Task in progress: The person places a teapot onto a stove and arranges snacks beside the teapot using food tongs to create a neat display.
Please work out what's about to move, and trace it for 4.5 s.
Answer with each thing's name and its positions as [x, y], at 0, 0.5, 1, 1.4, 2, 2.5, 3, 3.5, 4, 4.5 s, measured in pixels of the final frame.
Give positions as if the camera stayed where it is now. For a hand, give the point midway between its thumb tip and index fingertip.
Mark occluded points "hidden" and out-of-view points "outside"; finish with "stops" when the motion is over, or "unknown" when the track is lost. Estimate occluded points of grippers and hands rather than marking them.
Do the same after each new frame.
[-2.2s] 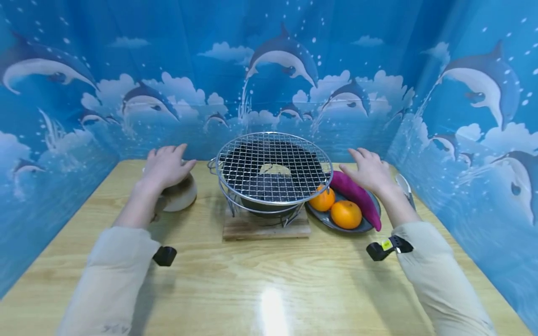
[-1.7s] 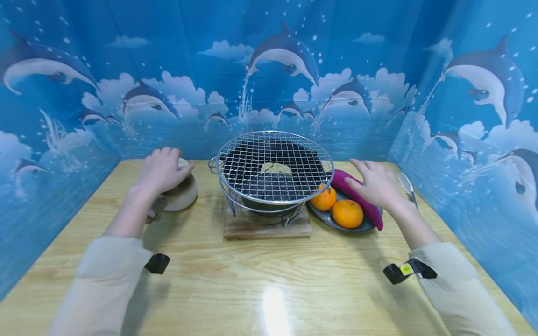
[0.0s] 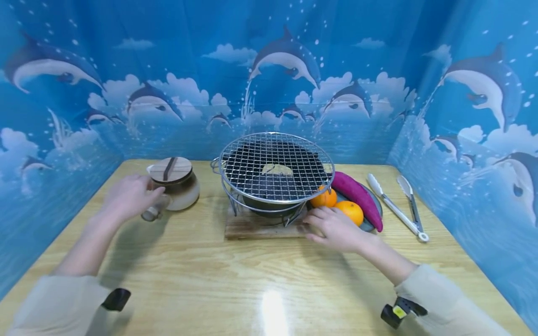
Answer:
left hand: [156, 193] [146, 199] [151, 200] [158, 200] [161, 204] [161, 206] [160, 206] stops

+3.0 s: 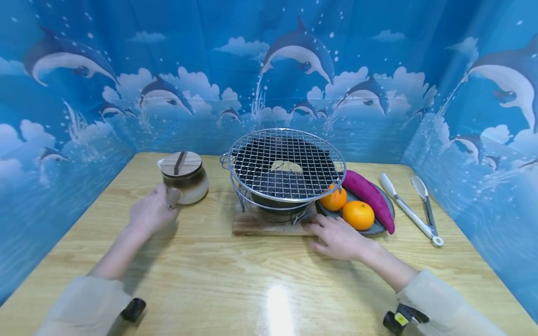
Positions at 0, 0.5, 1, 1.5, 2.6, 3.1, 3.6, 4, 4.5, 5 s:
ceramic teapot with wooden lid: [185, 179] [185, 179] [185, 179] [186, 179] [183, 163] [183, 154] [182, 142] [187, 133] [187, 126] [191, 119]
left hand: [169, 200] [167, 203] [166, 203] [166, 203] [164, 189] [162, 179] [161, 168] [164, 160] [163, 153] [167, 146]

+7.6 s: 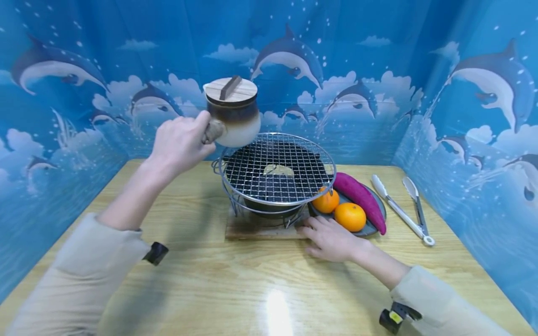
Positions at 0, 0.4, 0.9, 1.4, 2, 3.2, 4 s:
ceramic teapot with wooden lid: [233, 113] [238, 116] [244, 120] [246, 121] [248, 122] [252, 125] [252, 125]
left hand: [207, 136] [212, 139] [218, 141] [221, 142] [223, 142] [227, 146] [229, 145]

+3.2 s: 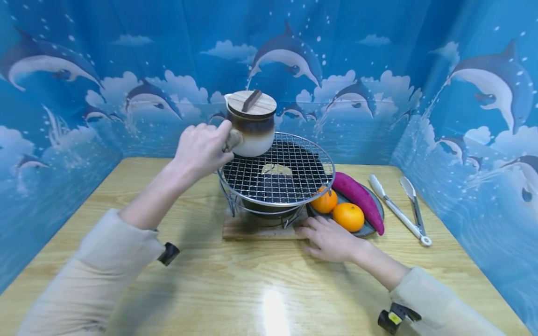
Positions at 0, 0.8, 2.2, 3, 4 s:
left hand: [225, 145] [227, 144] [228, 141] [229, 143] [229, 176]

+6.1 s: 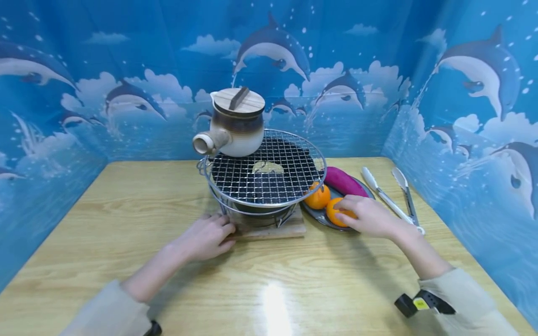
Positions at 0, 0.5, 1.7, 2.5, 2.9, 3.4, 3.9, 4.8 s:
right hand: [334, 214] [355, 199] [386, 187] [389, 189] [391, 191] [391, 195] [392, 197] [389, 199]

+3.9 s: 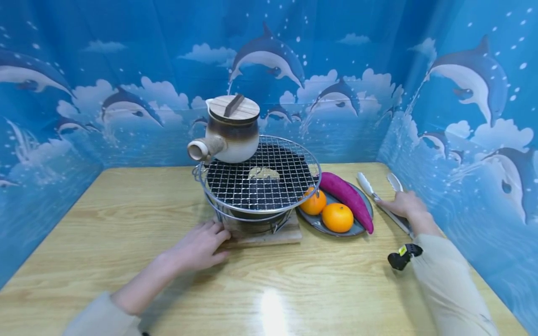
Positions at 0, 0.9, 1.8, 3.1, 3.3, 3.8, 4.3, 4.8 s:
metal food tongs: [392, 212] [391, 210] [388, 205] [383, 197] [381, 196] [369, 200] [360, 204] [356, 212]
right hand: [387, 201] [384, 203] [392, 206] [395, 196] [394, 196] [384, 200] [380, 208] [378, 218]

